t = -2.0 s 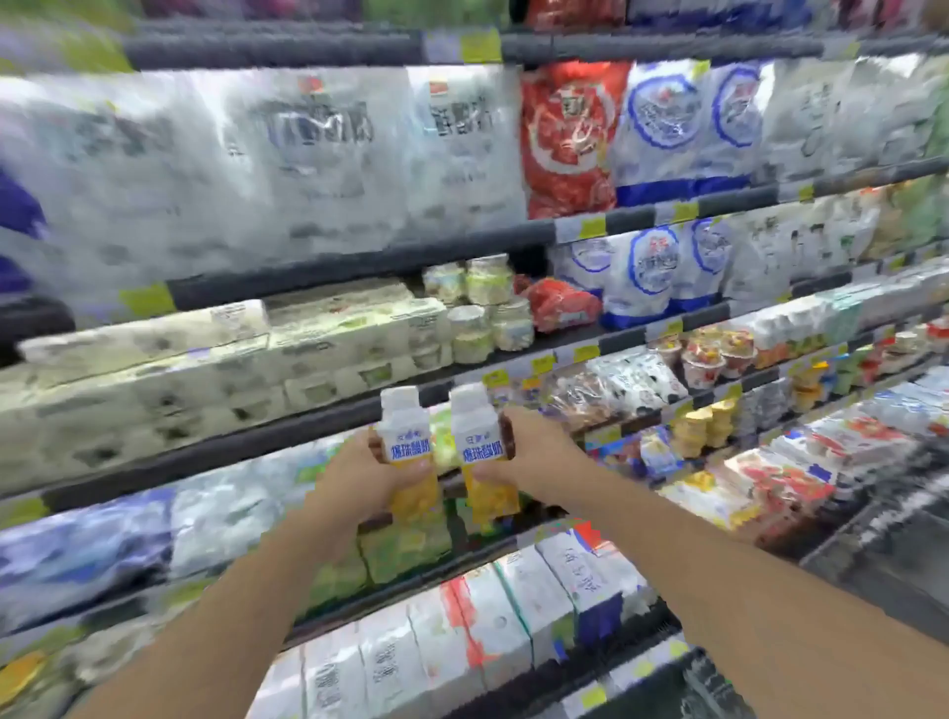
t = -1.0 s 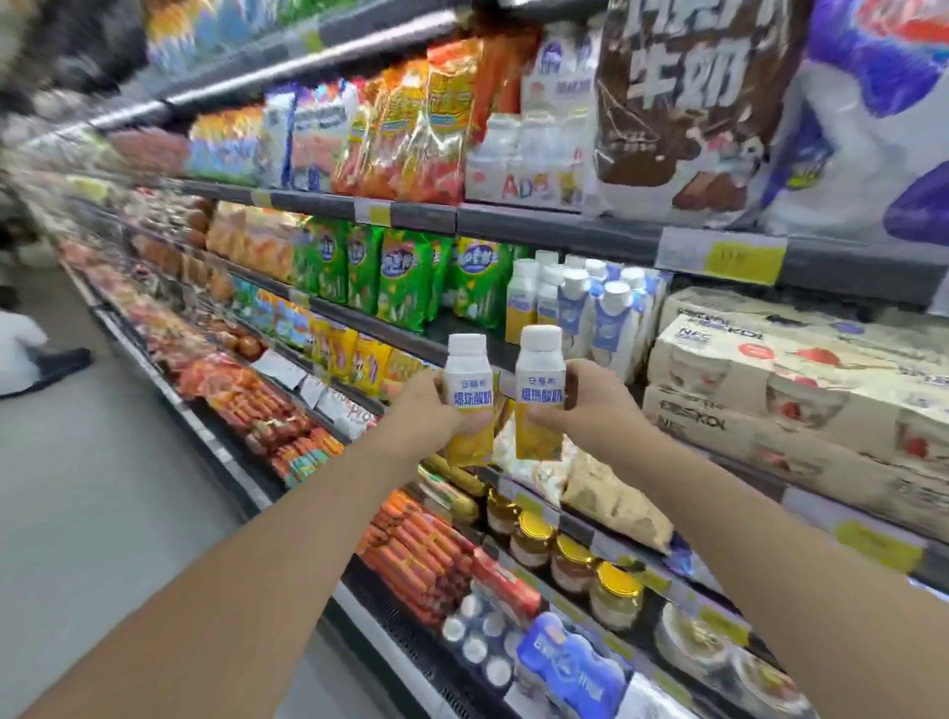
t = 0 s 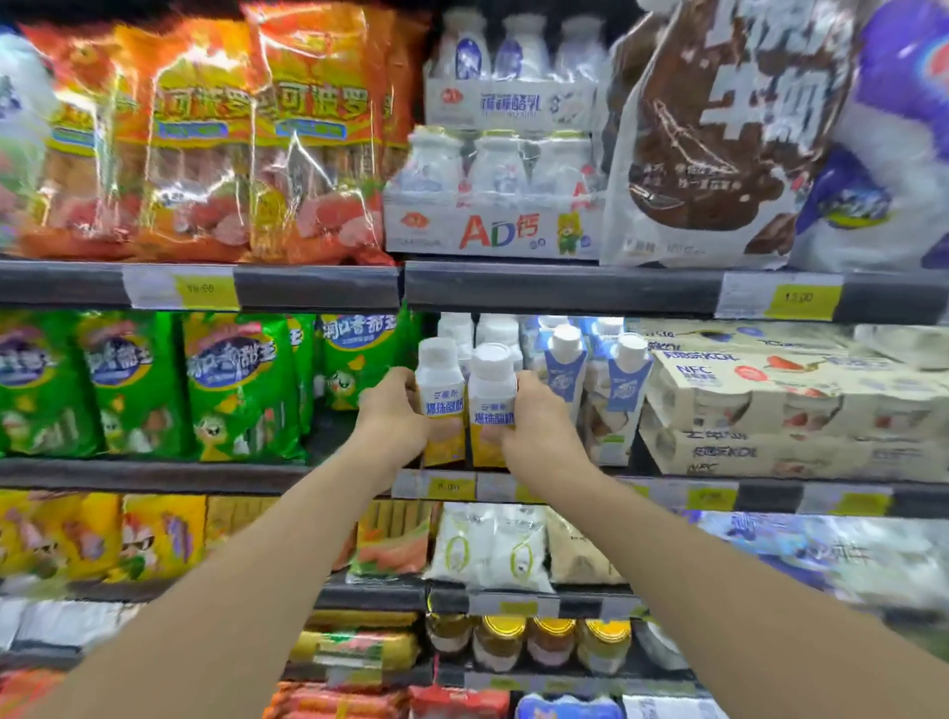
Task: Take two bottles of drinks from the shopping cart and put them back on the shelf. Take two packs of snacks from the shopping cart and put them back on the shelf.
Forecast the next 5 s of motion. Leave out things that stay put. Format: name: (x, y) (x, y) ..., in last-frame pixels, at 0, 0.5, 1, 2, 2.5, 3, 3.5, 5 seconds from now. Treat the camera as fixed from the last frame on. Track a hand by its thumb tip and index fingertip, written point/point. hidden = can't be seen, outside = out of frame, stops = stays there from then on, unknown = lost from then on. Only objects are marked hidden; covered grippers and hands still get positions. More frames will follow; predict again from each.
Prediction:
left hand: (461, 428)/(430, 392) (461, 428)/(432, 388) (473, 423)/(437, 386) (455, 449)/(416, 422) outside/(875, 564) outside unknown
right hand: (489, 430)/(494, 394) (473, 425)/(509, 436) (477, 418)/(520, 426) (504, 440)/(539, 463) outside unknown

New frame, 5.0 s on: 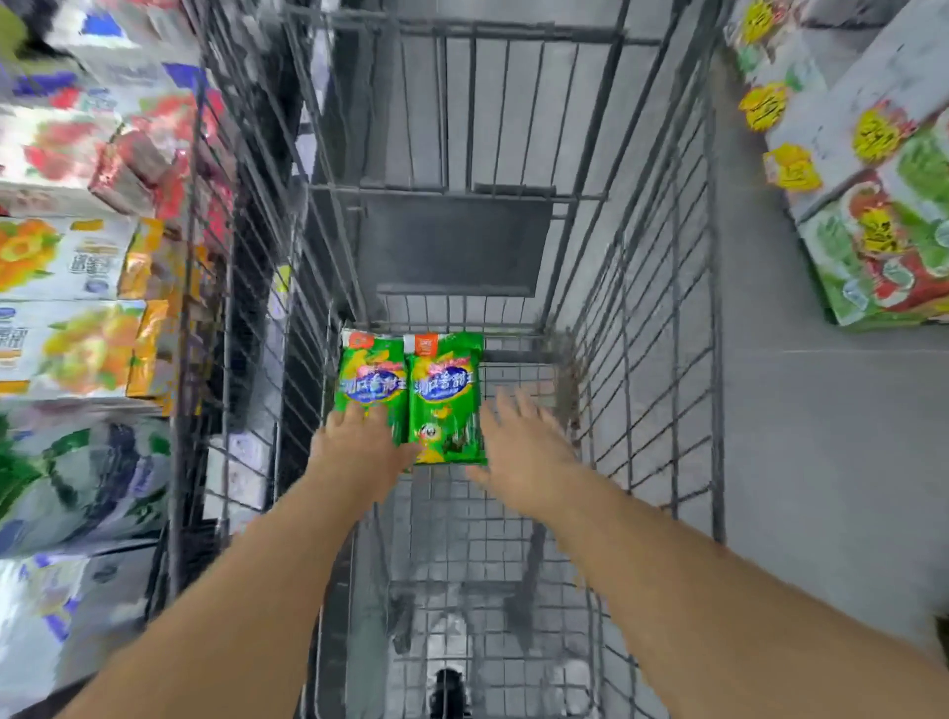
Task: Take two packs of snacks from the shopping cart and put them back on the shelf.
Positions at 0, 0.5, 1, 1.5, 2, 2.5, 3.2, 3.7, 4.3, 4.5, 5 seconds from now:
green corn sausage pack: (372, 391) (380, 398) (386, 402) (399, 427) (309, 381) hidden hidden hidden hidden hidden hidden
green corn sausage pack: (446, 397) (451, 398) (457, 394) (470, 422) (553, 334) hidden hidden hidden hidden hidden hidden
left hand: (421, 442)/(371, 409) (411, 419)/(352, 399) (405, 404)/(370, 413) (427, 440)/(397, 432) (363, 458)/(332, 418) unknown
right hand: (463, 461)/(489, 394) (443, 411)/(472, 413) (455, 388)/(476, 398) (452, 419)/(484, 420) (518, 368)/(534, 349) unknown

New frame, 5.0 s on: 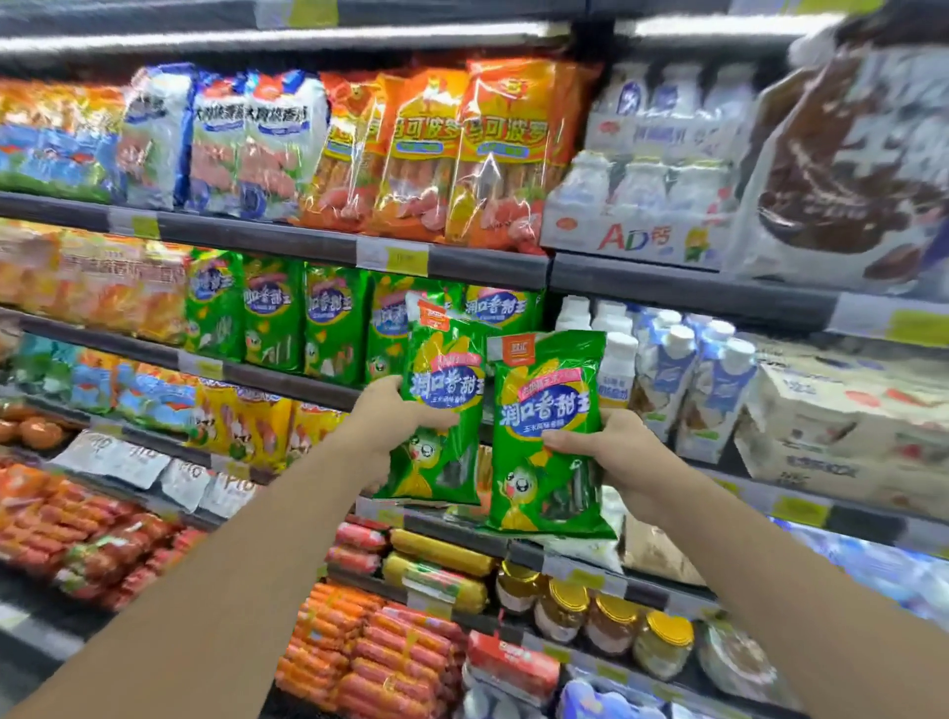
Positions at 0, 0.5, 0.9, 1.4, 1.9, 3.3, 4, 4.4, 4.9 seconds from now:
white and yellow yogurt bottle: (575, 326) (575, 326) (575, 326) (575, 326) (575, 326) (567, 377) (563, 375) (575, 347) (575, 347)
white and yellow yogurt bottle: (614, 378) (614, 378) (614, 378) (614, 378) (614, 378) (612, 388) (617, 398) stops
green corn sausage pack: (440, 403) (488, 356) (490, 338) (459, 305) hidden hidden hidden hidden hidden
green corn sausage pack: (547, 433) (565, 437) (532, 428) (495, 370) (485, 350) (473, 352) stops
left hand: (473, 411)/(414, 378) (505, 344)/(459, 315) (462, 338)/(455, 302) (447, 320)/(459, 323) (459, 360)/(442, 289) (574, 413)/(553, 376) (565, 416)/(547, 373) (653, 394)/(646, 349) (688, 369)/(652, 346)
right hand: (540, 438)/(544, 428) (563, 434)/(562, 424) (524, 419)/(536, 414) (487, 362)/(507, 353) (470, 334)/(506, 331) (590, 418)/(619, 430) (621, 431)/(649, 443) (685, 443)/(710, 451) (688, 442)/(719, 459)

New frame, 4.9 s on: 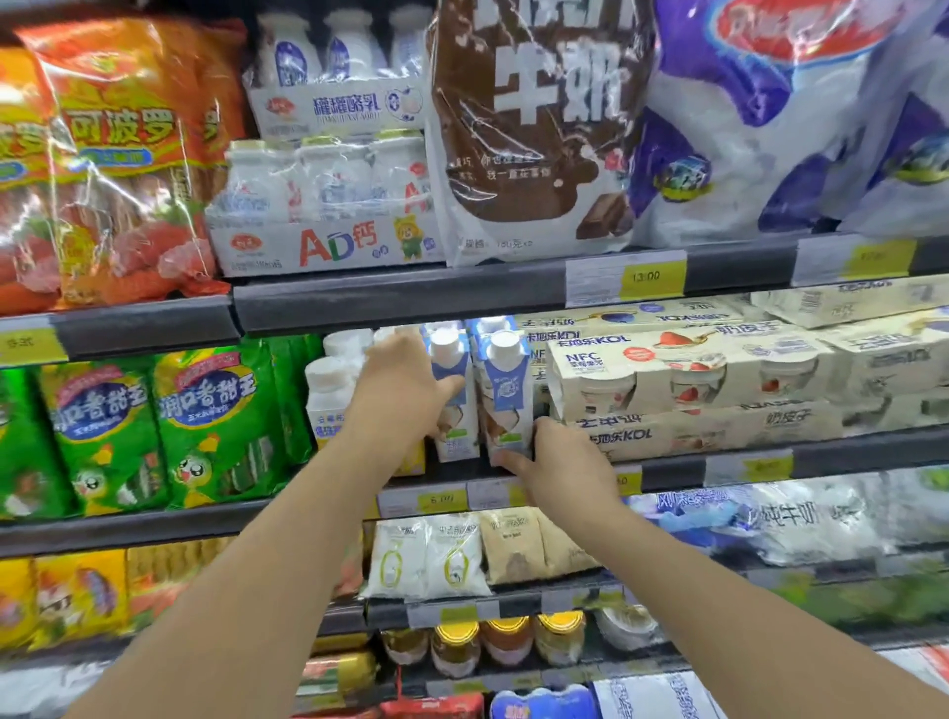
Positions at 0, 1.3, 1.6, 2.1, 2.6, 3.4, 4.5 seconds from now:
white and yellow yogurt bottle: (411, 452) (411, 452) (400, 421) (405, 418) (399, 413) stops
left hand: (465, 375)/(425, 357) (452, 396)/(422, 378) (402, 432)/(382, 356) (408, 426)/(391, 358) (363, 436)/(311, 377) (269, 451)/(220, 431) (360, 448)/(330, 418)
right hand: (495, 450)/(531, 457) (495, 448)/(525, 446) (497, 463)/(533, 440) (501, 455)/(530, 444) (486, 445)/(521, 453) (490, 445)/(533, 439) (493, 446)/(536, 433)

